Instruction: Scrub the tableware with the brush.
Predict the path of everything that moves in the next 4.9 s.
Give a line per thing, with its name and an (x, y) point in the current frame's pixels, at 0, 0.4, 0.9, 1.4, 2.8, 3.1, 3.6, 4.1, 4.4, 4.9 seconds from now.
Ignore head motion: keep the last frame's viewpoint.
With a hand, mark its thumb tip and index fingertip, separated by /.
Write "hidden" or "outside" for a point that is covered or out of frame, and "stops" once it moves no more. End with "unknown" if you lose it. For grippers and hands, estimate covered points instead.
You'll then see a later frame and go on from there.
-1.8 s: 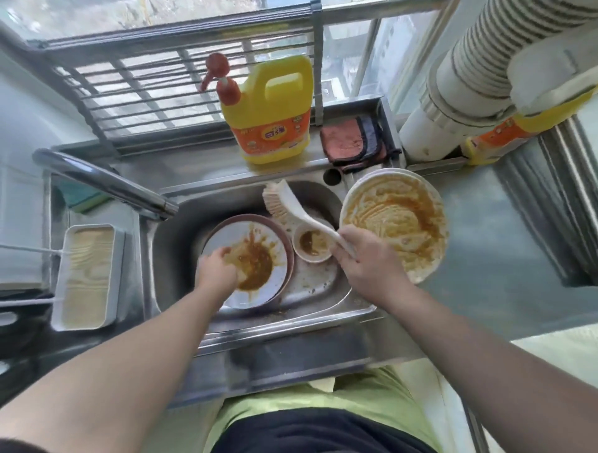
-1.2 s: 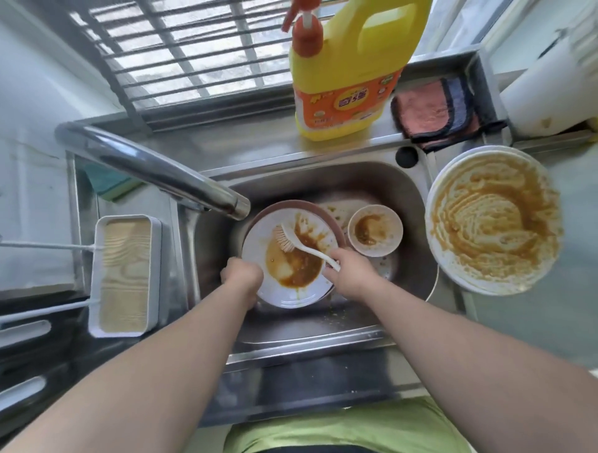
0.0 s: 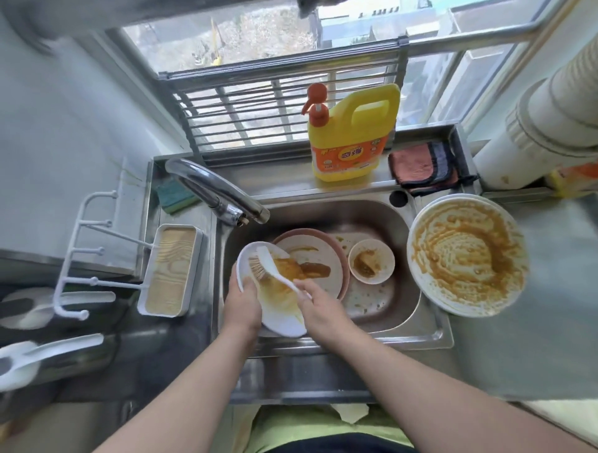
white dish brush: (277, 275) (280, 299) (279, 281) (296, 291) (275, 274) (313, 236) (288, 294) (336, 296) (284, 296) (322, 283)
white plate: (274, 290) (278, 274) (292, 275) (289, 267) (296, 262) (305, 276) (297, 254) (287, 256) (289, 250) (283, 264)
left hand: (247, 272)/(244, 260) (240, 270)/(249, 264) (249, 274)/(257, 269) (242, 266)/(251, 261) (243, 244)/(259, 248) (265, 259)/(275, 256) (254, 244)/(268, 245) (248, 243)/(263, 244) (254, 241)/(268, 241) (248, 256)/(259, 252)
right hand: (298, 291)/(290, 285) (309, 307)/(301, 307) (303, 289)/(298, 287) (327, 301)/(325, 302) (297, 286)/(291, 285) (330, 249)/(324, 255) (315, 307)/(315, 306) (357, 308)/(360, 308) (308, 316)/(309, 308) (341, 300)/(342, 304)

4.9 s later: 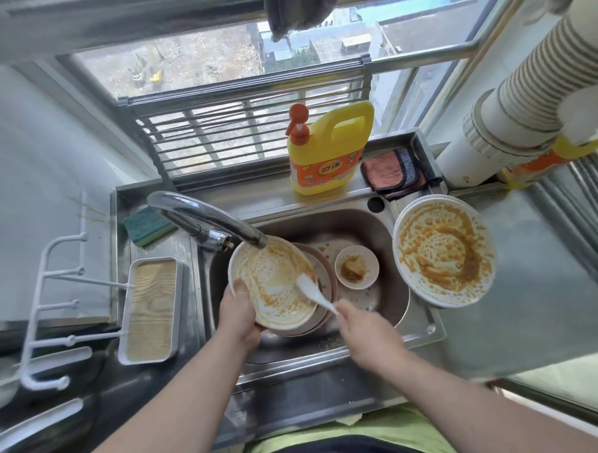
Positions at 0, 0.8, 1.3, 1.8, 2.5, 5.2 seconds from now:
white dish brush: (319, 298) (401, 226) (494, 225) (317, 286) (308, 273) hidden
white plate: (273, 283) (347, 263) (447, 257) (452, 258) stops
cream plate: (319, 285) (319, 285) (319, 285) (296, 289) (295, 282) hidden
left hand: (237, 282)/(247, 276) (292, 253)/(308, 257) (404, 239)/(400, 229) (269, 304)/(268, 299) (260, 286)/(253, 289) unknown
right hand: (340, 313)/(341, 315) (407, 259)/(422, 274) (512, 255)/(528, 263) (338, 298)/(348, 301) (320, 290)/(323, 290) unknown

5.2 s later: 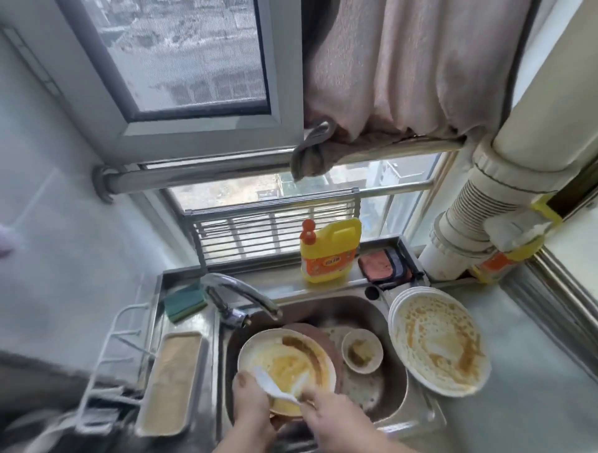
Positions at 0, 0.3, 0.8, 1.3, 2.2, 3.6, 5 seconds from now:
white dish brush: hidden (326, 368) (330, 367) (320, 346) (276, 378) (320, 347) (325, 380)
cream plate: hidden (284, 368) (293, 372) (306, 371) (291, 365) (308, 373) (287, 349)

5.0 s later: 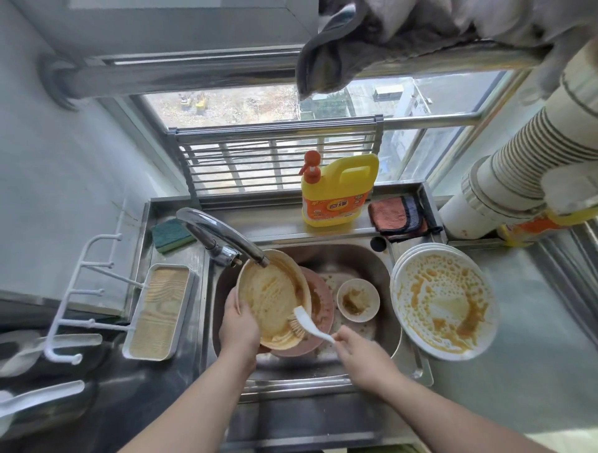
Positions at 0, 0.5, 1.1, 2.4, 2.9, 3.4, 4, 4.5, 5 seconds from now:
white dish brush: (313, 330) (299, 342) (310, 345) (277, 307) (313, 289) (288, 277) (353, 317) (454, 253) (505, 290)
cream plate: (274, 299) (274, 290) (280, 297) (282, 321) (285, 317) (286, 323) (283, 301) (382, 294) (448, 299)
left hand: (241, 297)/(241, 281) (250, 294)/(244, 275) (241, 295)/(247, 286) (285, 332)/(275, 309) (277, 323)/(268, 298) (281, 338)/(280, 309) (278, 302)/(264, 288) (383, 331)/(388, 344) (411, 323)/(430, 333)
right hand: (336, 340)/(336, 344) (319, 359)/(323, 366) (336, 363)/(334, 358) (302, 328)/(290, 307) (330, 306)/(322, 295) (312, 290)/(300, 281) (365, 337)/(356, 331) (451, 286)/(448, 298) (500, 331)/(503, 325)

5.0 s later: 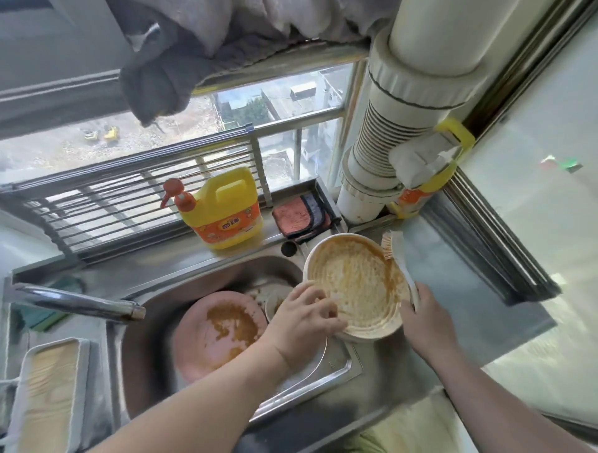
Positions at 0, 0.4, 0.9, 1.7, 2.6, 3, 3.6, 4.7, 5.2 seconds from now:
white dish brush: (400, 262) (292, 285) (233, 325) (226, 325) (228, 382) (241, 360) (233, 331) (175, 387) (191, 356)
pink plate: (220, 336) (220, 336) (199, 337) (195, 344) (163, 374) (172, 365) (173, 368) (162, 393) (182, 386)
left hand: (323, 322)/(342, 326) (227, 339)/(230, 320) (179, 357)/(174, 347) (175, 351)/(176, 349) (139, 386)/(158, 374) (144, 381)/(160, 371) (143, 379)/(163, 369) (146, 371)/(164, 362) (170, 364)/(184, 357)
right hand: (404, 302)/(406, 294) (311, 315)/(313, 322) (250, 334)/(251, 334) (243, 332)/(245, 338) (263, 387)/(239, 382) (279, 368)/(257, 362) (270, 352)/(242, 339) (206, 390)/(195, 385) (220, 368)/(208, 358)

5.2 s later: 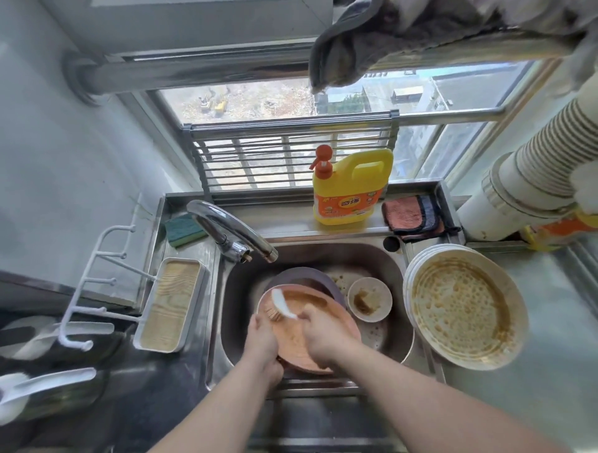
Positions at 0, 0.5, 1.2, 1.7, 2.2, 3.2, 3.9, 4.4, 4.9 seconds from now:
white dish brush: (284, 310) (290, 303) (327, 309) (321, 330) (287, 281) (309, 317) (335, 305) (412, 296) (528, 315)
pink plate: (308, 328) (313, 324) (298, 323) (283, 293) (304, 301) (287, 296) (310, 298) (361, 276) (477, 311)
left hand: (265, 310)/(276, 309) (252, 309)/(280, 315) (251, 310)/(261, 303) (243, 282)/(256, 272) (266, 282)/(273, 285) (239, 293)/(251, 291) (269, 319)/(282, 295) (323, 276)/(329, 274) (420, 296)/(414, 294)
right hand: (308, 330)/(297, 317) (314, 319)/(303, 310) (359, 329)/(343, 316) (340, 342)/(340, 342) (304, 297)/(296, 291) (336, 335)/(329, 327) (349, 311)/(341, 310) (432, 333)/(428, 325) (543, 357)/(545, 357)

